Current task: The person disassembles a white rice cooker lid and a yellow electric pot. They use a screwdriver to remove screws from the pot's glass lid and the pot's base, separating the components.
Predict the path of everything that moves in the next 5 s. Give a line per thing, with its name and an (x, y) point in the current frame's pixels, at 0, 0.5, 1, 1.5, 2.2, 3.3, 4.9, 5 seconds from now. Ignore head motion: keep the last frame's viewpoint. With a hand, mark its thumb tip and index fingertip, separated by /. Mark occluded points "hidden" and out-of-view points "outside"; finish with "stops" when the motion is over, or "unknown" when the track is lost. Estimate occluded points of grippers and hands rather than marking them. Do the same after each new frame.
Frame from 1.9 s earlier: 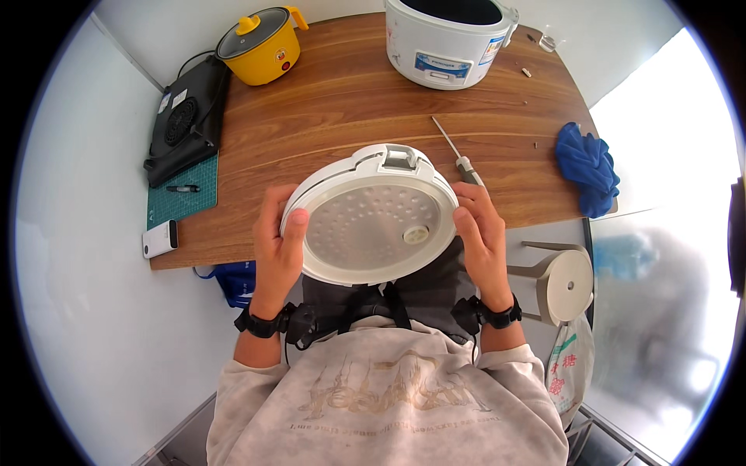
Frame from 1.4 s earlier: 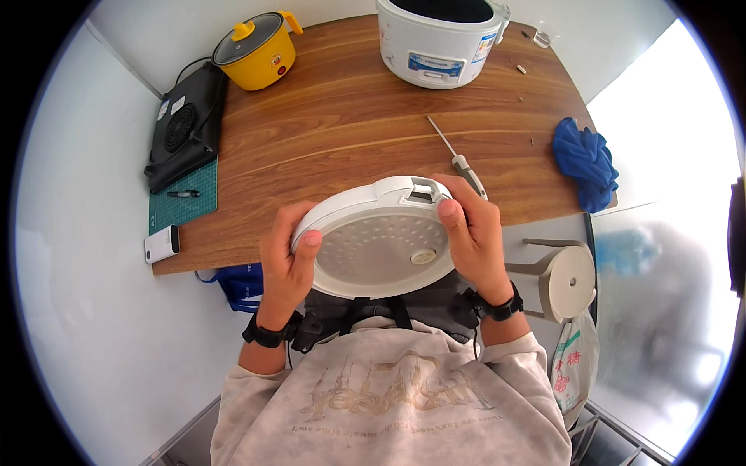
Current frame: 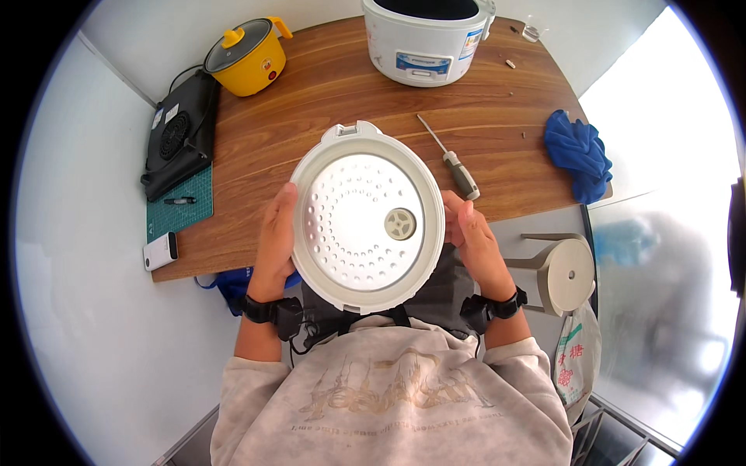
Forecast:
white rice cooker lid: (366, 219) (394, 195) (455, 160) outside outside (424, 0) outside outside
white rice cooker body: (424, 40) (424, 40) (424, 40) (424, 40) (424, 40) (424, 40) (391, 11) (392, 10)
left hand: (290, 185)/(314, 184) (324, 174)/(356, 177) (349, 172)/(376, 175) (309, 204)/(316, 204) (298, 213)/(298, 209) (298, 216)/(298, 213) (288, 213)/(291, 211) (290, 213)/(294, 211)
right hand: (456, 202)/(420, 194) (419, 193)/(390, 189) (492, 179)/(466, 160) outside outside outside (399, 6)/outside (402, 7)/outside

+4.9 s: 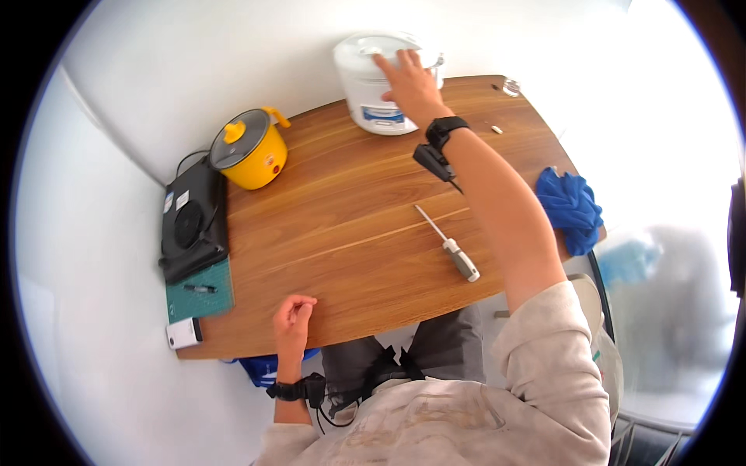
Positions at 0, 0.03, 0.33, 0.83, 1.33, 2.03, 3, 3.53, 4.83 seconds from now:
yellow electric pot: (253, 157) (253, 157) (253, 157) (255, 157) (258, 159) (334, 242) (332, 260) (332, 260) (428, 168)
glass lid with yellow knob: (239, 136) (239, 136) (239, 136) (241, 135) (244, 138) (326, 227) (334, 233) (233, 299) (305, 233)
gray and white screwdriver: (449, 243) (449, 243) (449, 243) (449, 243) (449, 243) (449, 243) (449, 241) (458, 240) (514, 171)
left hand: (308, 303)/(311, 301) (310, 303)/(313, 301) (291, 259)/(295, 253) (225, 159)/(231, 164) (224, 163)/(227, 165) (279, 247)/(282, 232) (342, 230)/(324, 198) (211, 289)/(239, 261) (259, 215)/(308, 204)
right hand: (390, 89)/(379, 56) (393, 89)/(383, 57) (393, 87)/(381, 56) (393, 91)/(385, 57) (393, 91)/(384, 56) (397, 89)/(385, 52) (453, 255)/(460, 231) (445, 243)/(453, 231) (491, 168)/(511, 157)

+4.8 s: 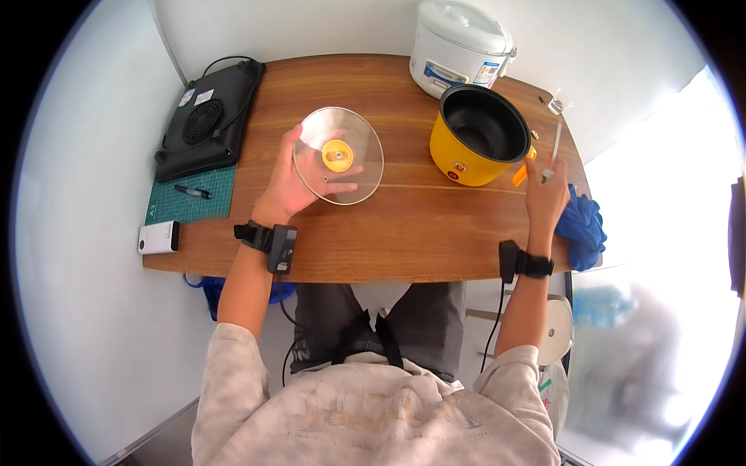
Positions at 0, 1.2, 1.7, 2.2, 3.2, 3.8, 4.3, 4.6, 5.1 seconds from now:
glass lid with yellow knob: (338, 156) (349, 148) (350, 148) (351, 149) (354, 152) (356, 155) stops
gray and white screwdriver: (550, 168) (402, 156) (404, 158) (402, 159) (398, 158) (396, 157) (389, 151) (383, 145) (406, 158)
left hand: (295, 123)/(344, 133) (315, 113)/(358, 125) (316, 114)/(354, 121) (315, 109)/(360, 128) (322, 113)/(358, 126) (328, 114)/(370, 136) stops
right hand: (529, 160)/(548, 158) (417, 167)/(415, 157) (419, 169)/(415, 158) (421, 167)/(417, 152) (415, 161)/(425, 156) (414, 164)/(417, 150) (404, 154)/(408, 140) (396, 140)/(404, 134) (424, 146)/(424, 148)

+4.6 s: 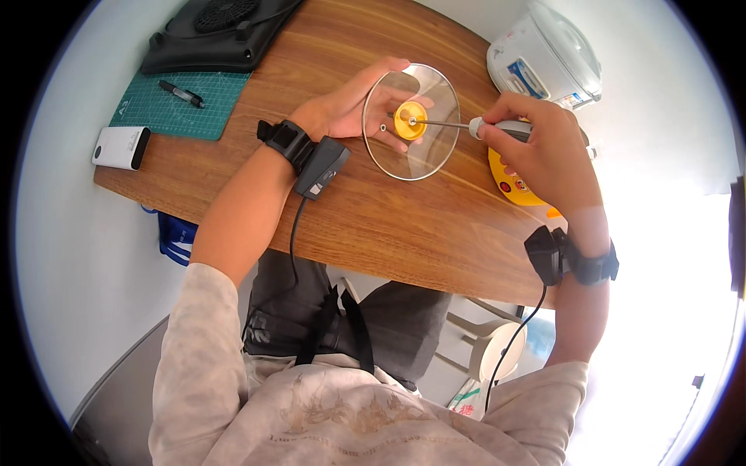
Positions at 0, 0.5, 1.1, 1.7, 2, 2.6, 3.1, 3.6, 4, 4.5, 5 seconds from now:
glass lid with yellow knob: (411, 121) (411, 123) (411, 119) (397, 134) (400, 135) (409, 1) outside outside outside stops
gray and white screwdriver: (472, 127) (485, 152) (473, 228) (483, 231) (534, 217) (610, 119) (630, 94) (596, 72) (582, 66) (582, 66) (577, 63)
left hand: (407, 56)/(426, 107) (406, 61)/(428, 106) (402, 61)/(426, 105) (370, 83)/(398, 120) (360, 78)/(397, 114) outside outside outside outside outside outside
right hand: (490, 129)/(499, 127) (512, 150)/(504, 150) (488, 247)/(484, 230) (505, 246)/(494, 232) (560, 235)/(546, 219) (648, 163)/(624, 139) (673, 144)/(642, 112) (641, 114)/(615, 97) (632, 106)/(602, 90) (632, 102)/(602, 87) (631, 96)/(597, 87)

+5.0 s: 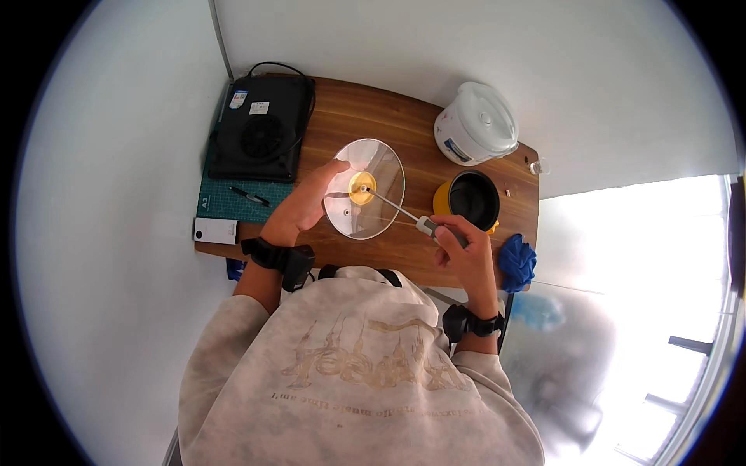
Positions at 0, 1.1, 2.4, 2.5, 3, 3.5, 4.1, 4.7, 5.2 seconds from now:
glass lid with yellow knob: (364, 189) (363, 187) (366, 187) (366, 190) (366, 200) (359, 176) (382, 170) (379, 172) (378, 185)
gray and white screwdriver: (418, 220) (410, 219) (421, 211) (419, 210) (425, 218) (429, 223) (419, 229) (421, 222) (430, 210)
left hand: (342, 163)/(361, 165) (351, 166)/(365, 168) (352, 151)/(368, 168) (354, 154)/(369, 172) (354, 155)/(368, 176) (337, 149)/(357, 155) (362, 146)/(376, 148) (369, 145)/(379, 150) (373, 156)/(380, 163)
right hand: (439, 229)/(432, 221) (429, 227)/(423, 227) (433, 225)/(425, 205) (435, 226)/(423, 207) (446, 240)/(425, 219) (440, 229)/(429, 230) (430, 234)/(413, 235) (427, 231)/(424, 222) (451, 231)/(438, 204)

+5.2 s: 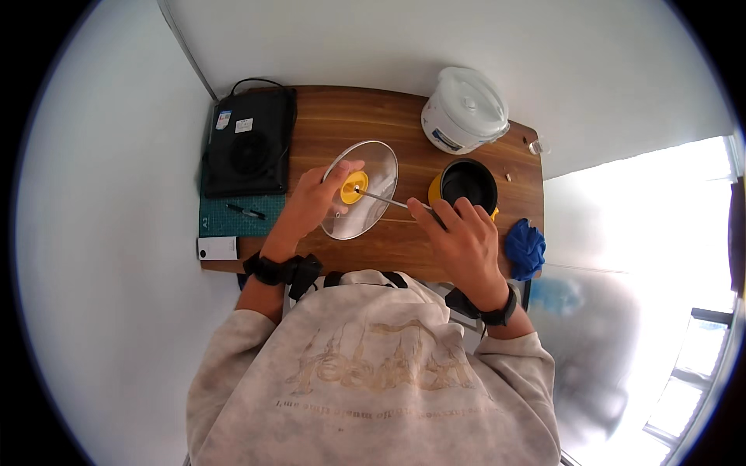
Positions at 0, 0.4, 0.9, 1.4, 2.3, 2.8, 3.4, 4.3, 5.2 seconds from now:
gray and white screwdriver: (410, 207) (424, 223) (410, 232) (408, 233) (405, 232) (412, 230) (409, 232) stops
left hand: (345, 161)/(358, 165) (332, 158)/(356, 164) stops
right hand: (437, 227)/(418, 200) (428, 233)/(428, 216) (417, 234)/(408, 234) (417, 235)/(407, 236) (414, 234)/(404, 235) (422, 232)/(410, 234) (419, 233)/(406, 236) (425, 236)/(411, 241) (419, 238)/(406, 241)

